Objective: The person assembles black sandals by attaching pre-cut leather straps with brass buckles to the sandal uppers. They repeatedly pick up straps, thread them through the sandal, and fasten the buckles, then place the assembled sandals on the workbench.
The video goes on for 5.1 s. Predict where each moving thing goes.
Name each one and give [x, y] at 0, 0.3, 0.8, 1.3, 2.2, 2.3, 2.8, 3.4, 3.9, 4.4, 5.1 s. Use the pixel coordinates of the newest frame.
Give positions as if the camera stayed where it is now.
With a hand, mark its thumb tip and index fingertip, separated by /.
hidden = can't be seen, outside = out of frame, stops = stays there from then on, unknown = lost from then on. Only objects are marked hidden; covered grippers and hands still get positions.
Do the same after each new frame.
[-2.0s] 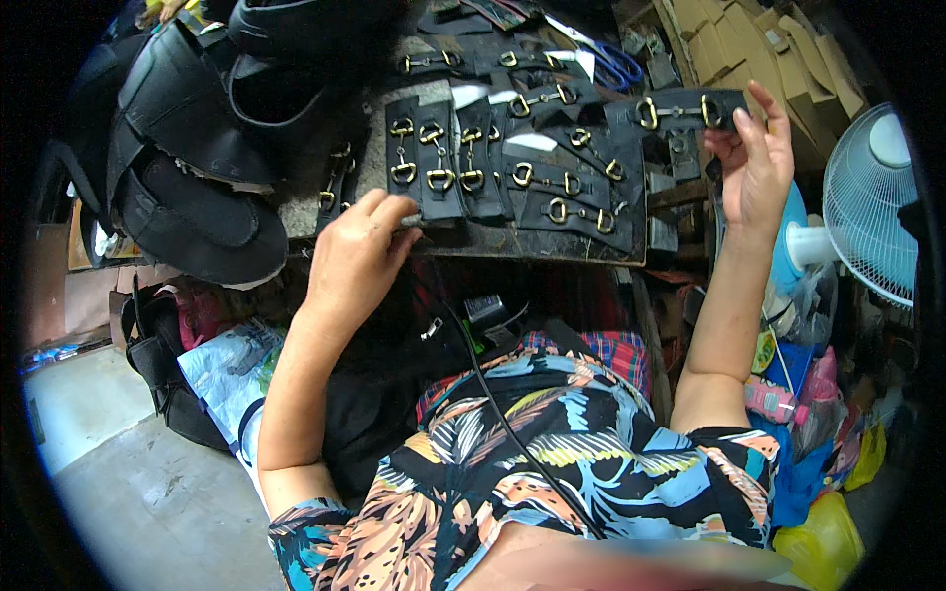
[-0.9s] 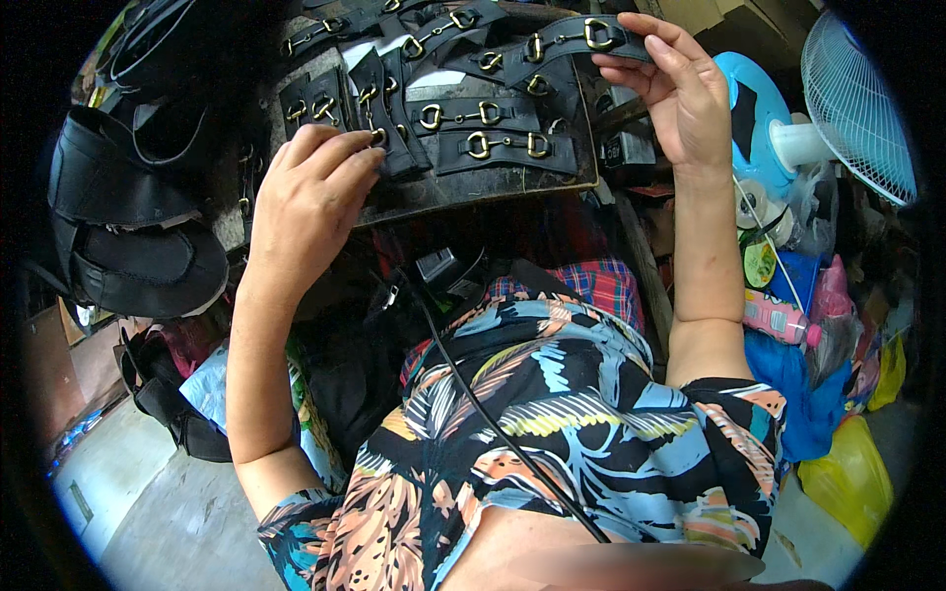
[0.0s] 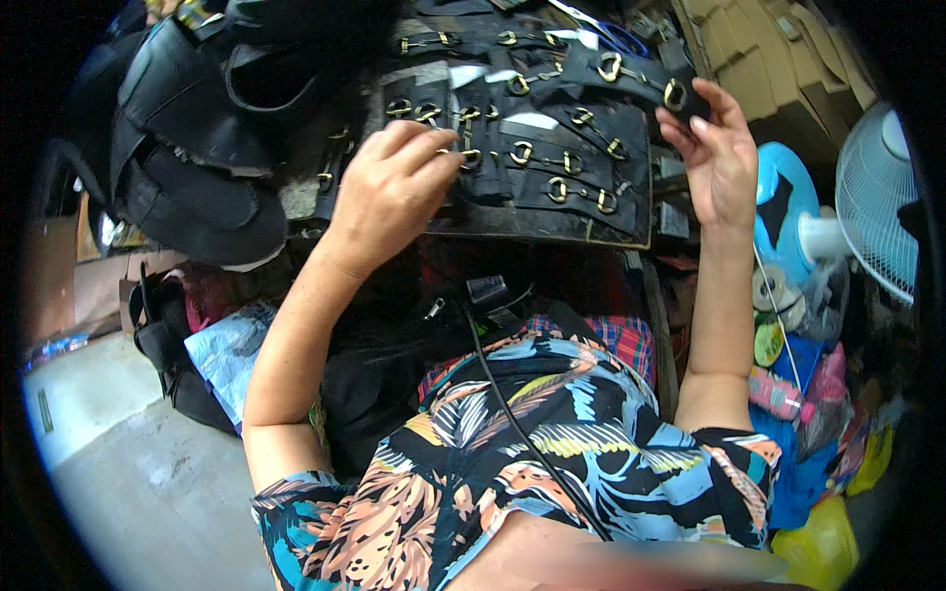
black leather strap with brass buckle: [641, 80] [679, 35] outside [488, 15] stops
black leather strap with brass buckle: hidden hidden hidden hidden hidden hidden hidden hidden outside outside [508, 57]
left hand: [444, 175]/[457, 155] [458, 167]/[460, 138] [478, 191]/[461, 133] [481, 191]/[461, 129] [483, 189]/[460, 130] [483, 189]/[461, 131] [480, 191]/[461, 132] [487, 121]/[468, 81] [480, 40]/[470, 13] [468, 13]/outside [500, 60]/[492, 59]
right hand: [696, 121]/[691, 81] [729, 84]/[724, 50] outside outside outside outside outside outside outside outside outside

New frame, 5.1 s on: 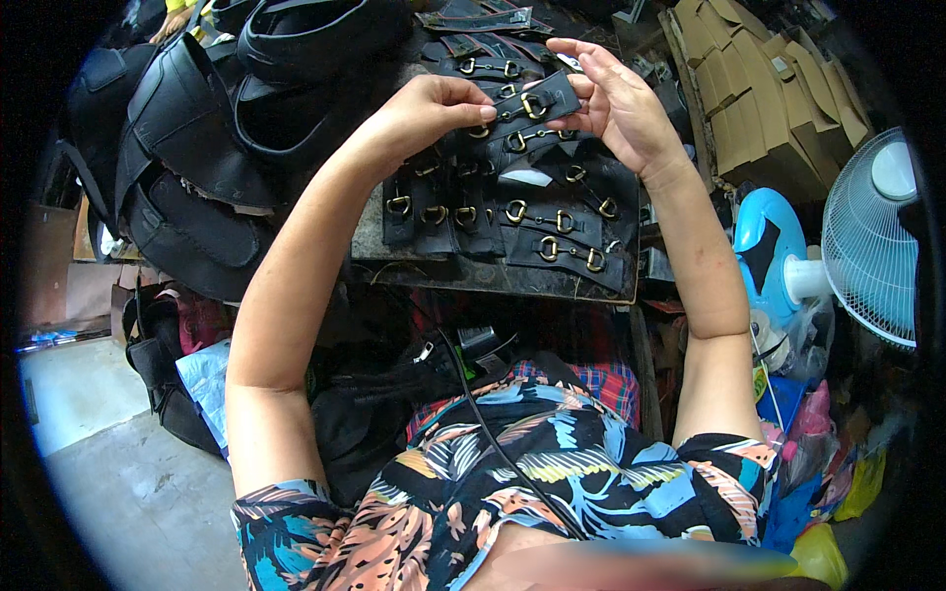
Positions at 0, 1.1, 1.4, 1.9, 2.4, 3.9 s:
black leather strap with brass buckle: [507, 114] [499, 237] [499, 242] [489, 251] [489, 253] [466, 232]
black leather strap with brass buckle: [538, 137] [538, 137] [538, 137] [539, 137] [568, 147] [562, 144]
black leather strap with brass buckle: [531, 94] [531, 94] [531, 94] [531, 94] [531, 94] [562, 130]
left hand: [500, 117]/[492, 114] [462, 248]/[469, 225] [458, 247]/[471, 230] [463, 263]/[474, 238] [460, 264]/[469, 243] [438, 246]/[447, 227]
right hand: [581, 59]/[550, 47] [542, 236]/[540, 221] [556, 234]/[543, 215] [565, 150]/[561, 119] [580, 165]/[584, 131] [574, 153]/[566, 130]

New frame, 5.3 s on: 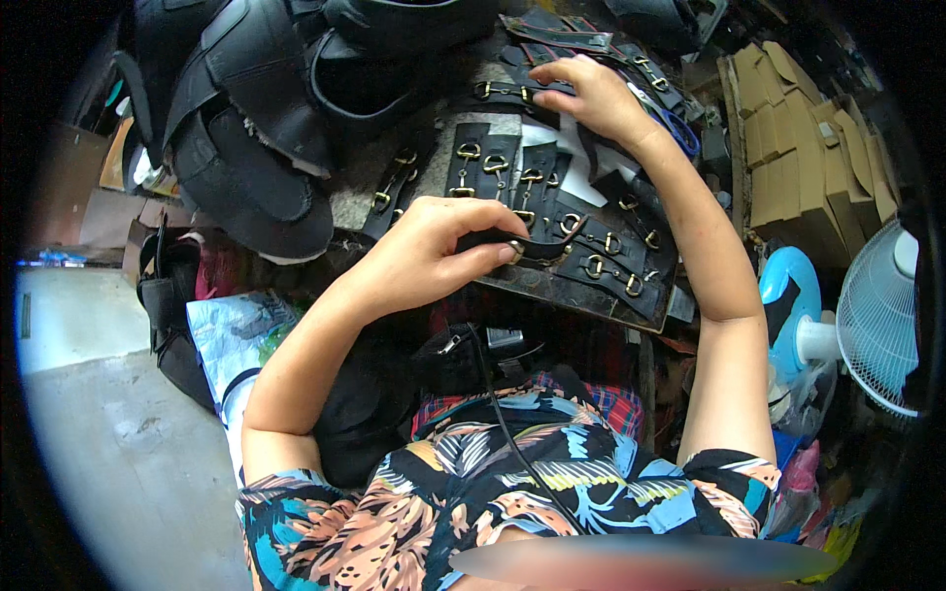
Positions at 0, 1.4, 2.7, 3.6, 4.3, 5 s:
black leather strap with brass buckle: [532, 248] [532, 283] [535, 257] [524, 268] [545, 139] [535, 82]
black leather strap with brass buckle: [506, 92] [495, 100] [566, 85] stops
black leather strap with brass buckle: hidden hidden [560, 34] [621, 153] [650, 176] [679, 207]
black leather strap with brass buckle: hidden hidden [536, 25] [515, 121] [571, 151] [571, 151]
left hand: [505, 253]/[514, 234] [493, 287]/[510, 268] [502, 265]/[518, 240] [484, 272]/[498, 251] [525, 137]/[526, 127] [527, 67]/[522, 58]
right hand: [541, 98]/[538, 72] [515, 114]/[510, 76] [584, 51]/[574, 21] [649, 170]/[631, 151] [686, 194]/[662, 170] [710, 227]/[689, 206]

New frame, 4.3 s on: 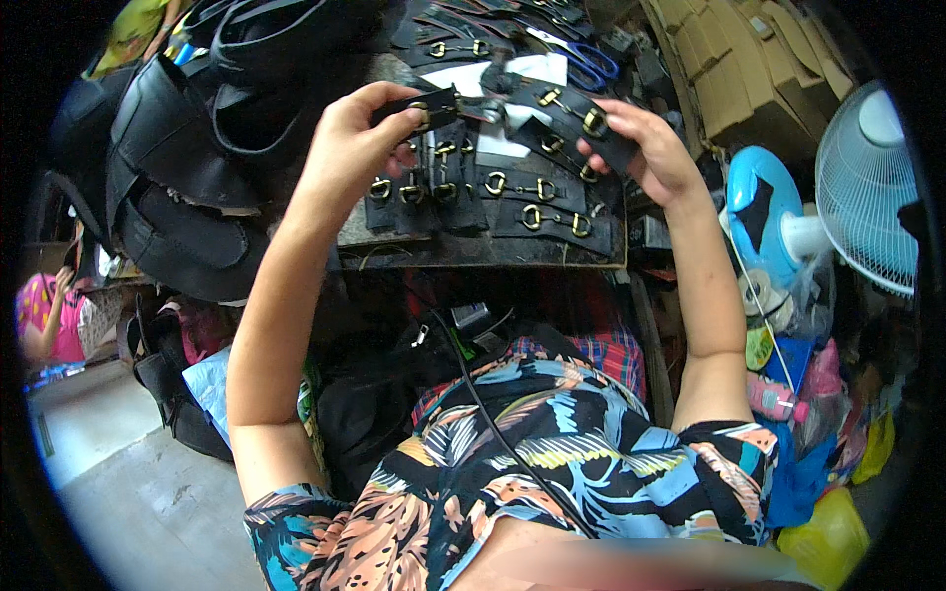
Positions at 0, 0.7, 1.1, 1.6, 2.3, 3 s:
black leather strap with brass buckle: [436, 109] [430, 56] [419, 58] [409, 64] stops
black leather strap with brass buckle: [571, 111] [612, 134] [621, 126] [612, 118] [607, 71] [447, 162]
black leather strap with brass buckle: [476, 109] [476, 109] [476, 109] [495, 108] [399, 57] hidden
left hand: [421, 114]/[422, 104] [418, 45]/[413, 38] [396, 62]/[385, 51] [489, 114]/[502, 101] [390, 64]/[402, 61] [378, 185]/[385, 149]
right hand: [613, 118]/[583, 102] [650, 145]/[623, 130] [656, 140]/[631, 121] [657, 132]/[625, 106] [651, 102]/[626, 69] [507, 140]/[485, 110]

